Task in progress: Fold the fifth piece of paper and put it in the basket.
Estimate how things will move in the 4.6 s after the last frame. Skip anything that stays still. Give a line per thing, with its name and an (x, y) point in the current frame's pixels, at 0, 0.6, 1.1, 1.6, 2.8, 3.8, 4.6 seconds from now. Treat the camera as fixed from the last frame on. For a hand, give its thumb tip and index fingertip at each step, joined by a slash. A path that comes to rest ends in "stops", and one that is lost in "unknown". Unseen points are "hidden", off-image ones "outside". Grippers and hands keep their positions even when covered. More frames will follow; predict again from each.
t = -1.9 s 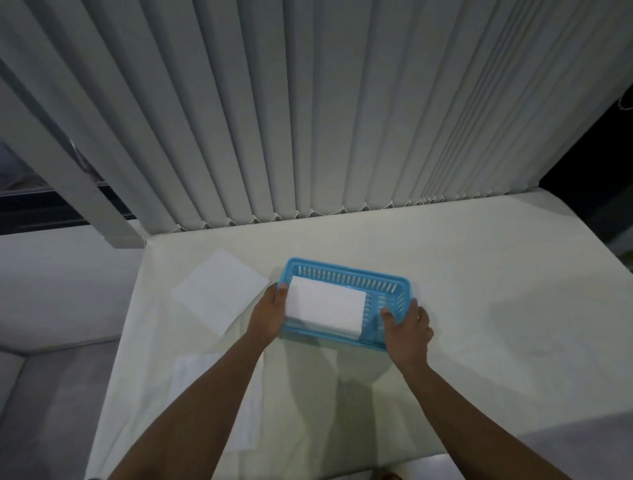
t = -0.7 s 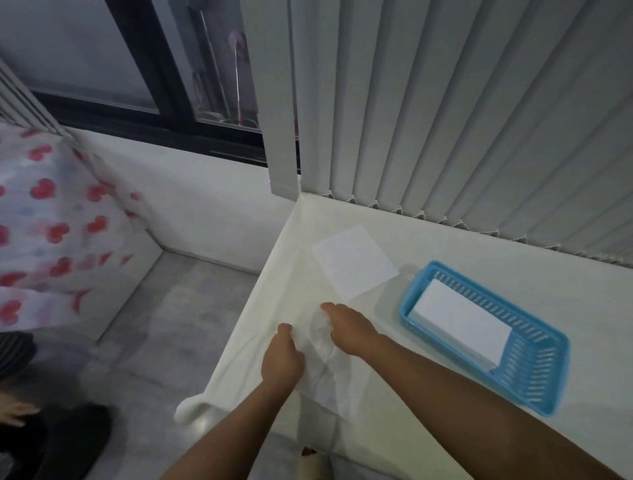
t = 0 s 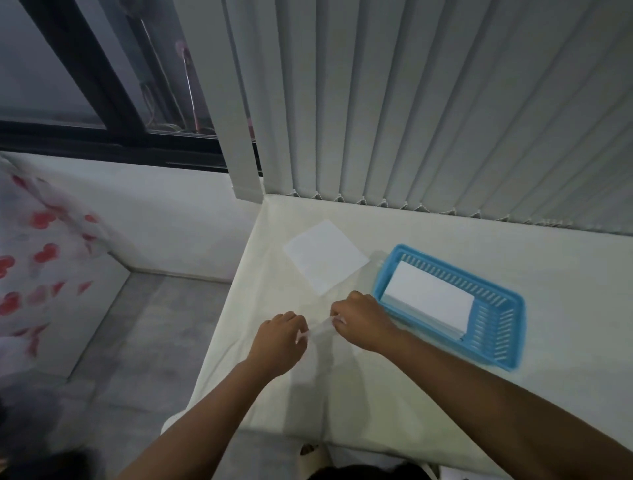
white paper sheet: (318, 341) (322, 353) (318, 318) (328, 279) (436, 294) (433, 292) (437, 296)
left hand: (306, 332)/(305, 327) (312, 332)/(308, 320) (296, 319)/(299, 314) (320, 278)/(326, 281) (375, 274)/(386, 269) (376, 276)/(390, 275) (431, 287)/(418, 266)
right hand: (334, 310)/(334, 310) (337, 351)/(338, 319) (348, 336)/(347, 338) (350, 295)/(350, 301) (470, 317)/(472, 319) (465, 314)/(467, 317) (441, 305)/(454, 287)

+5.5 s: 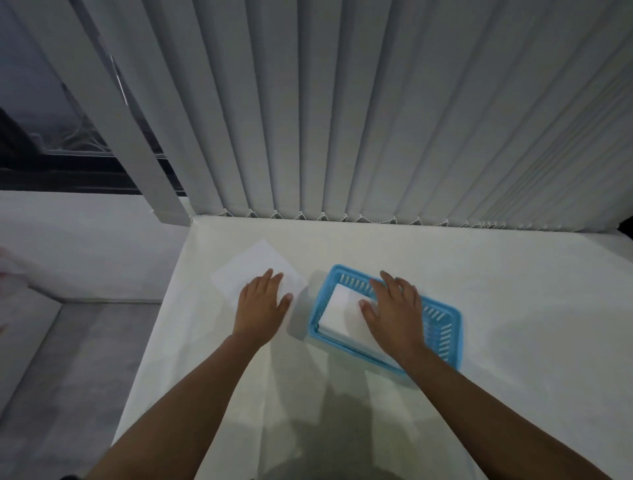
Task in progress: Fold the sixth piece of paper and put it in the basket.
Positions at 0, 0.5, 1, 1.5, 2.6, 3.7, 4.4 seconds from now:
white paper sheet: (257, 279) (259, 281) (254, 282) (257, 288) (258, 278) (373, 313) (371, 321)
left hand: (290, 293)/(279, 274) (229, 280)/(221, 264) (223, 267)/(233, 255) (247, 293)/(242, 289) (257, 271)/(252, 265) (325, 297)/(332, 307) (323, 296)/(326, 293)
right hand: (364, 300)/(372, 284) (271, 258)/(270, 248) (257, 251)/(254, 242) (284, 276)/(279, 279) (285, 282)/(282, 289) (402, 323)/(414, 337) (417, 331)/(414, 331)

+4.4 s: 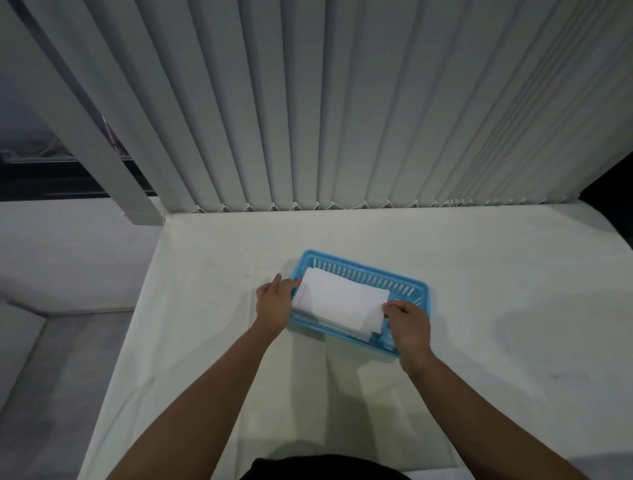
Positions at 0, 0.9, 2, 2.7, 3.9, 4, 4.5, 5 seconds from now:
blue plastic basket: (358, 303) (358, 303) (358, 303) (357, 303) (509, 254) (524, 245) (545, 223) (555, 229)
white paper sheet: (340, 300) (337, 301) (339, 302) (338, 302) (492, 254) (509, 245) (534, 225) (543, 232)
left hand: (294, 279)/(298, 278) (297, 281)/(291, 282) (328, 307)/(319, 275) (299, 270)/(301, 280) (454, 231)/(444, 243) (474, 225)/(458, 238) (506, 211)/(514, 219) (518, 216)/(516, 223)
right hand: (386, 306)/(383, 306) (380, 307)/(378, 305) (344, 323)/(359, 290) (402, 322)/(438, 320) (567, 259)/(572, 265) (584, 246)/(586, 252) (594, 217)/(588, 222) (604, 224)/(599, 227)

